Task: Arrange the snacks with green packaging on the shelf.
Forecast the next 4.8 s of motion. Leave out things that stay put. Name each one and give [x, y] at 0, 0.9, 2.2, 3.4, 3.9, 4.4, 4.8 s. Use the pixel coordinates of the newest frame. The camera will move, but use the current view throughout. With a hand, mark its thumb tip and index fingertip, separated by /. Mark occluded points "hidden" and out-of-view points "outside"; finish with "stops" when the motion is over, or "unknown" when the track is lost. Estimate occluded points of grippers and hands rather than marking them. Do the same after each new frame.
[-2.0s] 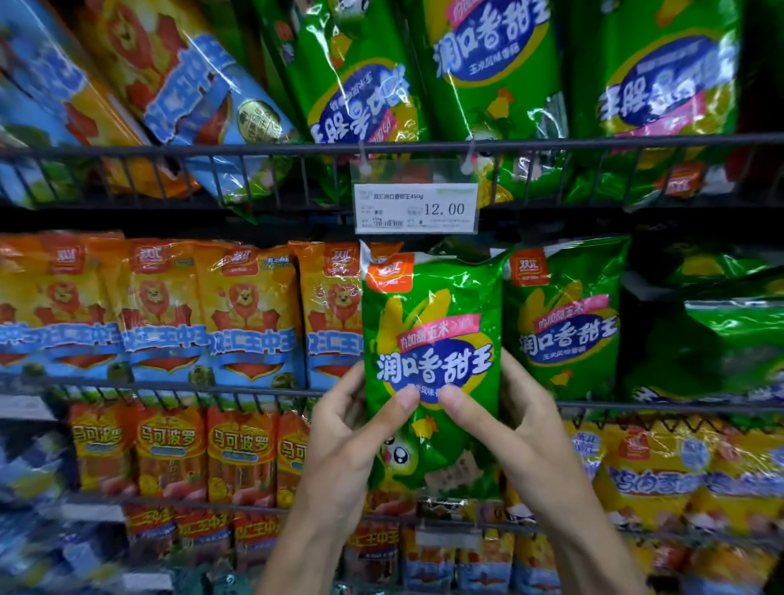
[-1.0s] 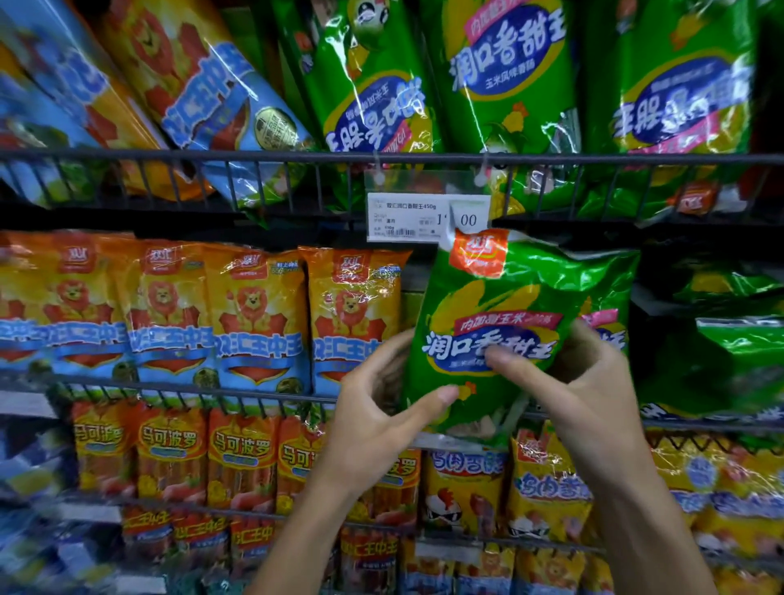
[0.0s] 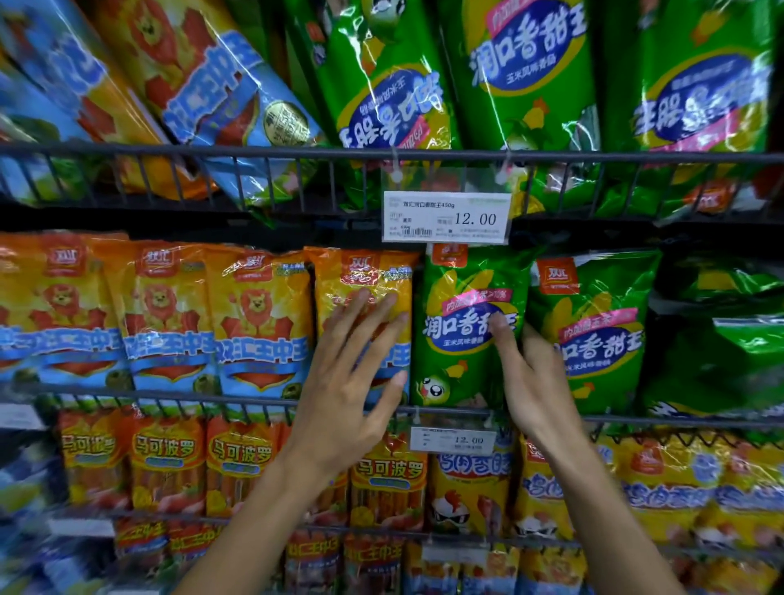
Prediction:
left hand: [404, 361]/[400, 306] [440, 319]/[419, 251] [508, 392]/[512, 337] [492, 394]/[513, 340] [515, 409]/[530, 371] [538, 358]/[552, 293] [543, 355]/[554, 291]
right hand: [497, 315]/[487, 342] [460, 317]/[482, 266] [611, 365]/[624, 343] [602, 343]/[606, 356] [586, 374]/[609, 346] [611, 330]/[591, 363] [642, 352]/[643, 312]

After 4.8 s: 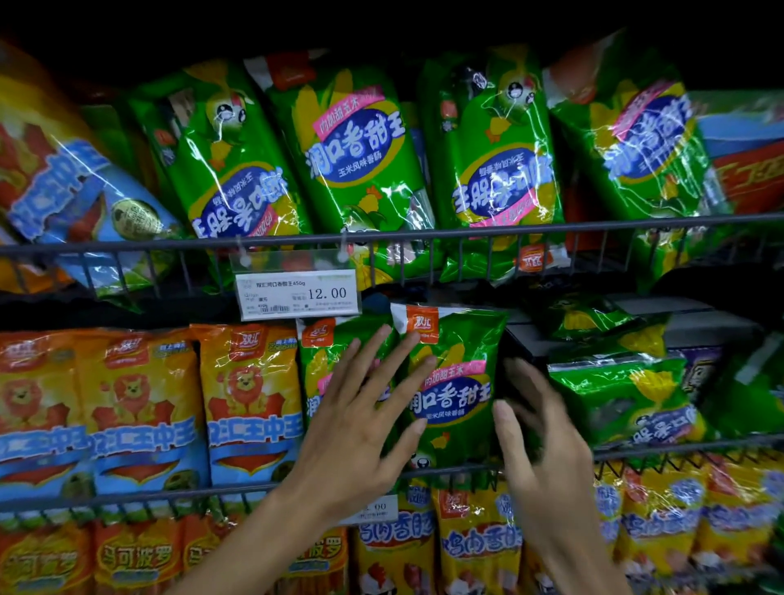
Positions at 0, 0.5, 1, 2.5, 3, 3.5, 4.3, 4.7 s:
green corn sausage bag: [451, 390] [442, 388] [438, 395] [480, 401] stops
green corn sausage bag: [625, 401] [625, 401] [625, 401] [513, 392] [566, 429] [614, 463] [584, 481] [563, 479]
left hand: [423, 411]/[426, 348] [430, 401]/[428, 339] [418, 437]/[424, 374] [593, 416]/[511, 384] unknown
right hand: [497, 402]/[502, 362] [443, 387]/[450, 334] [457, 444]/[474, 382] [657, 494]/[672, 433] unknown

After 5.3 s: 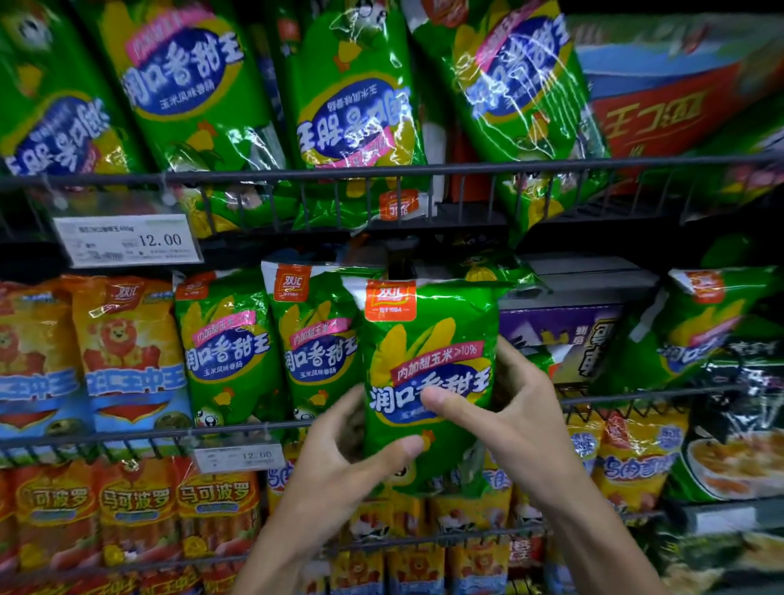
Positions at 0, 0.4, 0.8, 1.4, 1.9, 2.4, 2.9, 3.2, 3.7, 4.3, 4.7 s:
green corn sausage bag: [429, 383] [359, 332] [355, 321] [385, 314] [435, 319] [442, 343] [436, 344] [425, 341] stops
green corn sausage bag: [541, 363] [463, 385] [506, 361] [546, 332] [558, 318] [583, 334] stops
left hand: [433, 443]/[405, 375] [375, 385]/[341, 335] [383, 381]/[339, 330] [407, 351]/[365, 301] [436, 340]/[402, 285] [438, 360]/[397, 304] [355, 379]/[351, 322] [351, 367]/[342, 308] [356, 366]/[346, 305] [394, 387]/[393, 325] [405, 392]/[411, 334]
right hand: [424, 399]/[439, 337] [453, 381]/[445, 347] [516, 368]/[497, 337] [586, 341]/[583, 312] [595, 330]/[603, 310] [619, 373]/[663, 338] [453, 347]/[460, 332] [437, 346]/[459, 365] [436, 343]/[474, 382] [452, 398]/[477, 324] [470, 399]/[488, 334]

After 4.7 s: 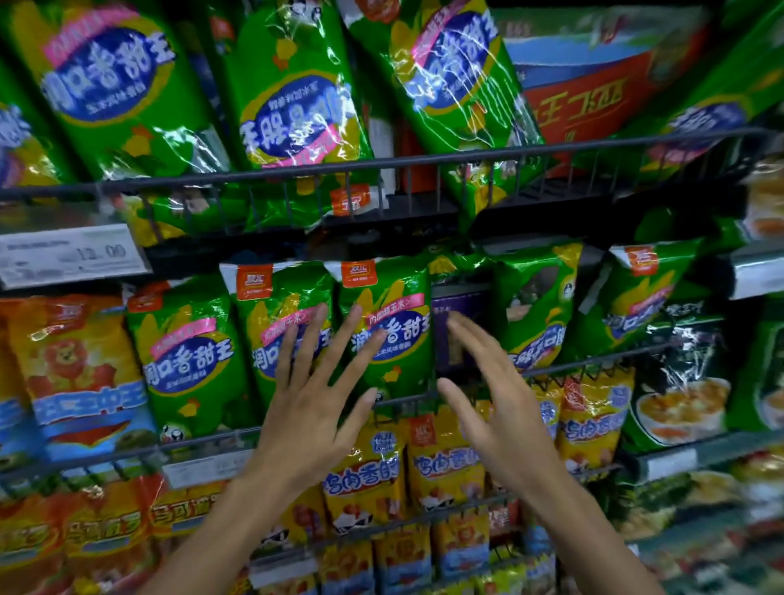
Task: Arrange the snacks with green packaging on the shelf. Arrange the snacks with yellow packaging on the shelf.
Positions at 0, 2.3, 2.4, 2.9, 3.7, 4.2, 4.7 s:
green corn sausage bag: [535, 309] [537, 385] [546, 374] [551, 385] [534, 393] [546, 371] [558, 325]
left hand: [374, 382]/[375, 326] [522, 478]/[433, 417] [529, 489]/[444, 448] [559, 450]/[507, 385] [544, 413]/[517, 376] [543, 401]/[543, 376] [538, 387]/[517, 349]
right hand: [436, 381]/[448, 318] [606, 369]/[533, 349] [592, 345]/[559, 322] [554, 347]/[536, 328] [563, 417]/[515, 327] [562, 400]/[519, 339] [572, 330]/[546, 298]

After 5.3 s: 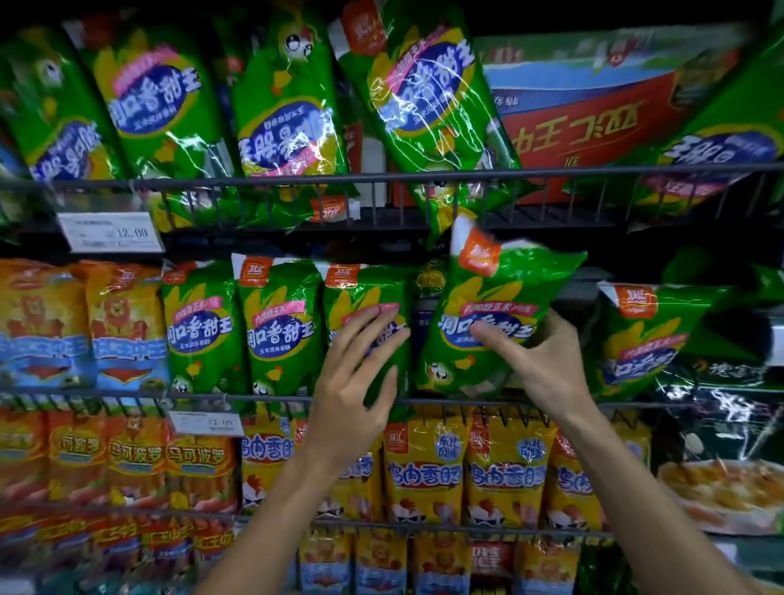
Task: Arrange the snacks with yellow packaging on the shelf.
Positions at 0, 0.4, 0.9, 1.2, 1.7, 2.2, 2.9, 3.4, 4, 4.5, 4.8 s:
green corn sausage bag: [490, 321] [477, 329] [468, 323] [463, 330] [455, 330] stops
green corn sausage bag: [644, 343] [644, 343] [644, 343] [644, 343] [644, 343] [644, 343] [649, 349] [627, 303] [561, 336] [551, 337] [552, 338]
left hand: [394, 361]/[399, 324] [394, 367]/[399, 315] [395, 367]/[400, 314] [394, 367]/[400, 315] [446, 351]/[452, 297] [439, 351]/[447, 292] [660, 387]/[611, 307] [618, 316]/[603, 274] [504, 348]/[498, 306] [510, 358]/[516, 305] [511, 358]/[517, 305]
right hand: [480, 331]/[493, 305] [483, 333]/[509, 374] [473, 310]/[486, 352] [465, 314]/[468, 352] [496, 350]/[492, 320] [454, 354]/[470, 293] [660, 370]/[682, 311] [641, 313]/[631, 278] [577, 348]/[567, 327] [560, 348]/[555, 348] [575, 351]/[572, 350]

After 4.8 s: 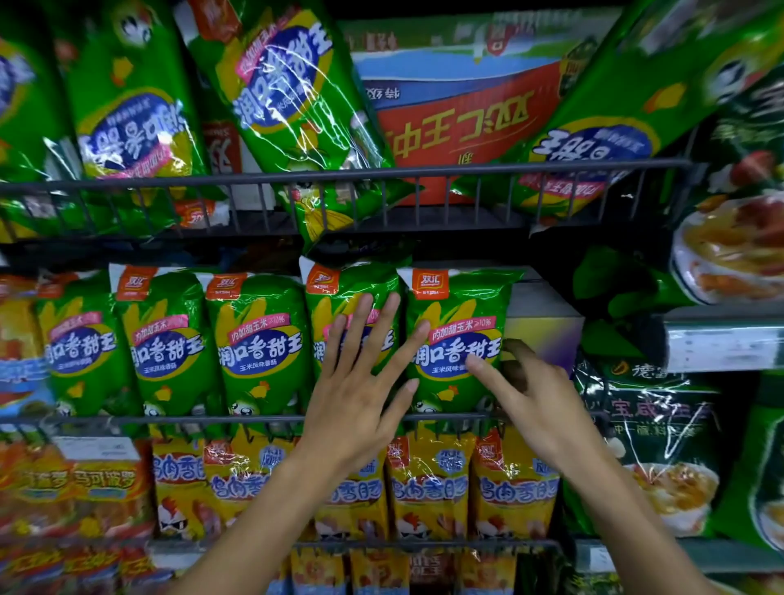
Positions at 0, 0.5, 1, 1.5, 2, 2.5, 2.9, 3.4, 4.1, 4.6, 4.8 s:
green corn sausage bag: [625, 117] [625, 117] [632, 96] [594, 97] [560, 62] [564, 72] [593, 42] [578, 71] [572, 99] [594, 77] [594, 77]
left hand: [414, 370]/[417, 313] [435, 340]/[450, 309] [578, 122]/[534, 16] [574, 135]/[549, 97] [531, 102]/[508, 62] [559, 105]/[545, 55] [607, 92]/[586, 17] [577, 80]/[558, 93] [563, 106]/[512, 142] [358, 122]/[359, 81] [279, 144]/[278, 96]
right hand: [473, 362]/[482, 358] [600, 293]/[633, 229] [714, 136]/[760, 70] [694, 114]/[734, 46] [626, 71]/[593, 40] [608, 83]/[585, 53] [655, 26]/[635, 24] [664, 27]/[655, 53] [640, 63]/[648, 110] [655, 85]/[670, 19] [510, 53]/outside

